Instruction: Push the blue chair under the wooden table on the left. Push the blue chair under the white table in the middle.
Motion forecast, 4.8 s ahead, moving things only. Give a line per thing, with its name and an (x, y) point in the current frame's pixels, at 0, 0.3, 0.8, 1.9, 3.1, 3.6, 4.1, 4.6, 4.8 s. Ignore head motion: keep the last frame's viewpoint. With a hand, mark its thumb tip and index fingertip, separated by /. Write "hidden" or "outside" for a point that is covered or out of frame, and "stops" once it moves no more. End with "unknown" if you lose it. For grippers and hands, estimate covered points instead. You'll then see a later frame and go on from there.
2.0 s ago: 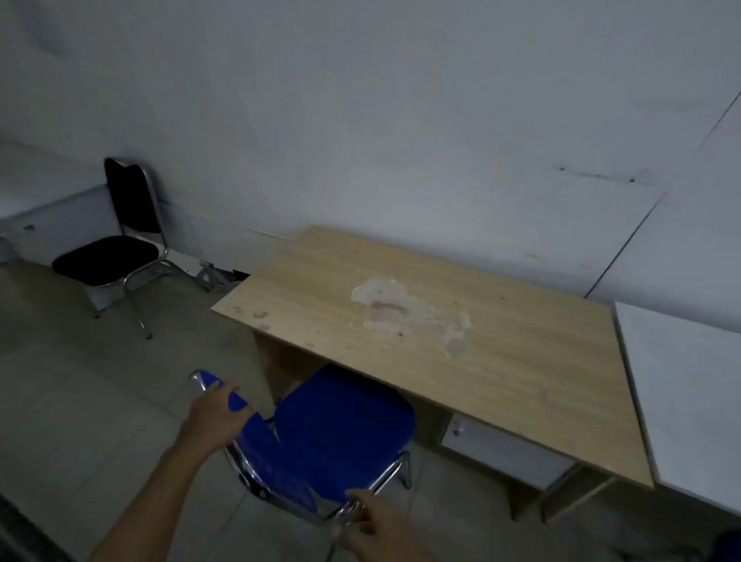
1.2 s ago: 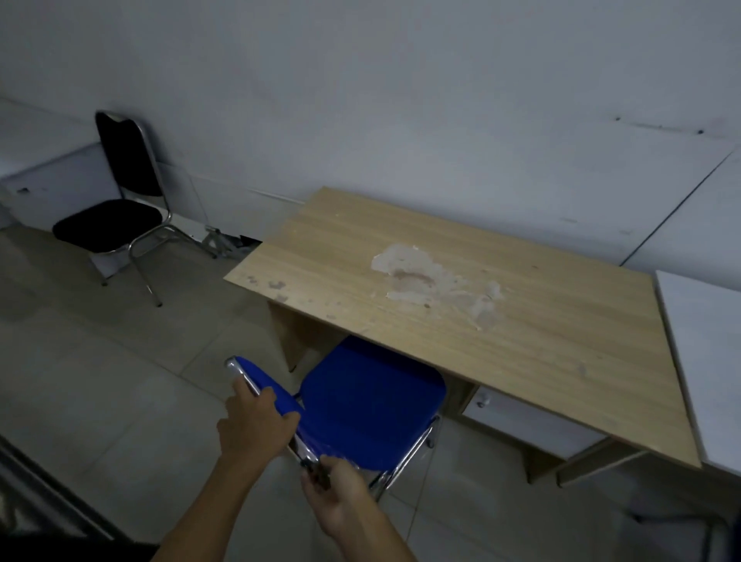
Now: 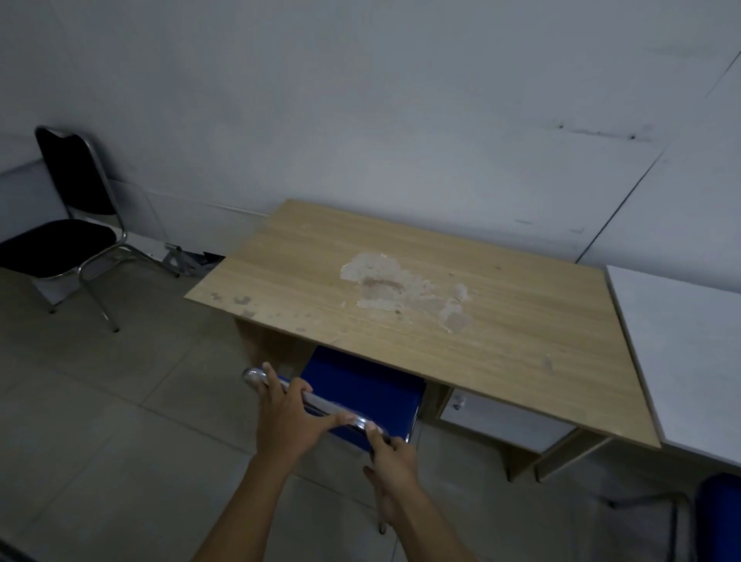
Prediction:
blue chair with chrome frame: (357, 400) (354, 392) (356, 393) (349, 381) stops
blue chair with chrome frame: (718, 519) (718, 519) (718, 519) (718, 519) (718, 519) outside outside outside outside
left hand: (353, 414)/(313, 392) (350, 389)/(313, 372) (371, 361)/(332, 351) (579, 477)/(555, 451) outside outside outside outside outside
right hand: (369, 425)/(372, 438) (364, 400)/(367, 416) (384, 373)/(383, 387) (607, 500)/(601, 476) outside outside outside outside outside

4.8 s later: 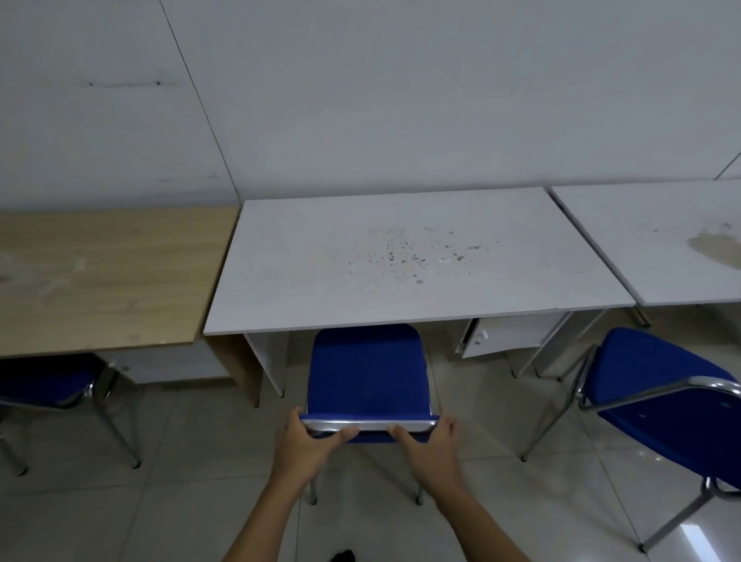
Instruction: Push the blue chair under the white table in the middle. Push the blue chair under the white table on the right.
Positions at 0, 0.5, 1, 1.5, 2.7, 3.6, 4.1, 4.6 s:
blue chair with chrome frame: (368, 388) (364, 377) (365, 364) (369, 361) (367, 350) stops
blue chair with chrome frame: (669, 396) (669, 396) (669, 396) (669, 396) (669, 396) (677, 400) (691, 391) (710, 378)
left hand: (359, 430)/(316, 412) (342, 383)/(299, 367) (346, 341)/(303, 337) (343, 323)/(301, 323) (714, 409)/(685, 390) outside/(738, 373) outside outside
right hand: (389, 429)/(426, 409) (376, 385)/(413, 369) (374, 342)/(407, 331) (374, 322)/(412, 312) (728, 490)/(736, 467) outside outside outside

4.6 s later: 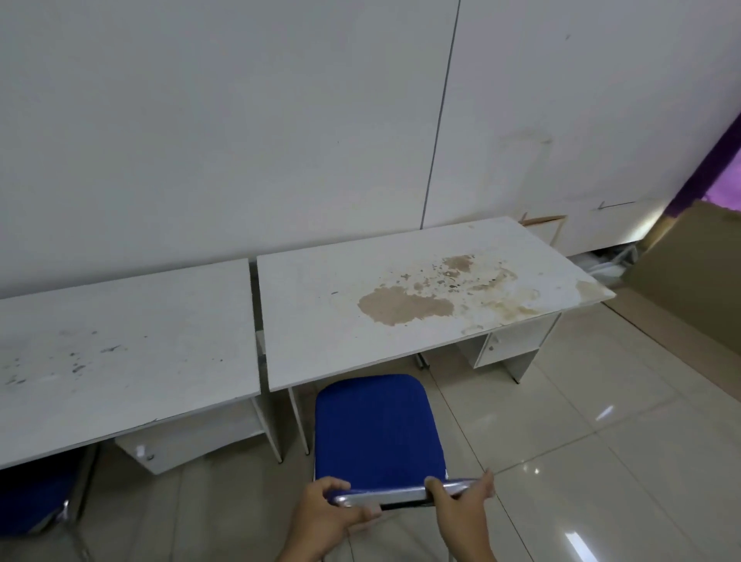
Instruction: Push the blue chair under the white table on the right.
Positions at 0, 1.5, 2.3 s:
blue chair with chrome frame: (380, 446) (389, 416) (389, 414)
left hand: (386, 521)/(352, 496) (430, 433)/(398, 426) (443, 390)/(399, 382)
right hand: (424, 479)/(490, 469) (452, 400)/(484, 381) (444, 392)/(454, 372)

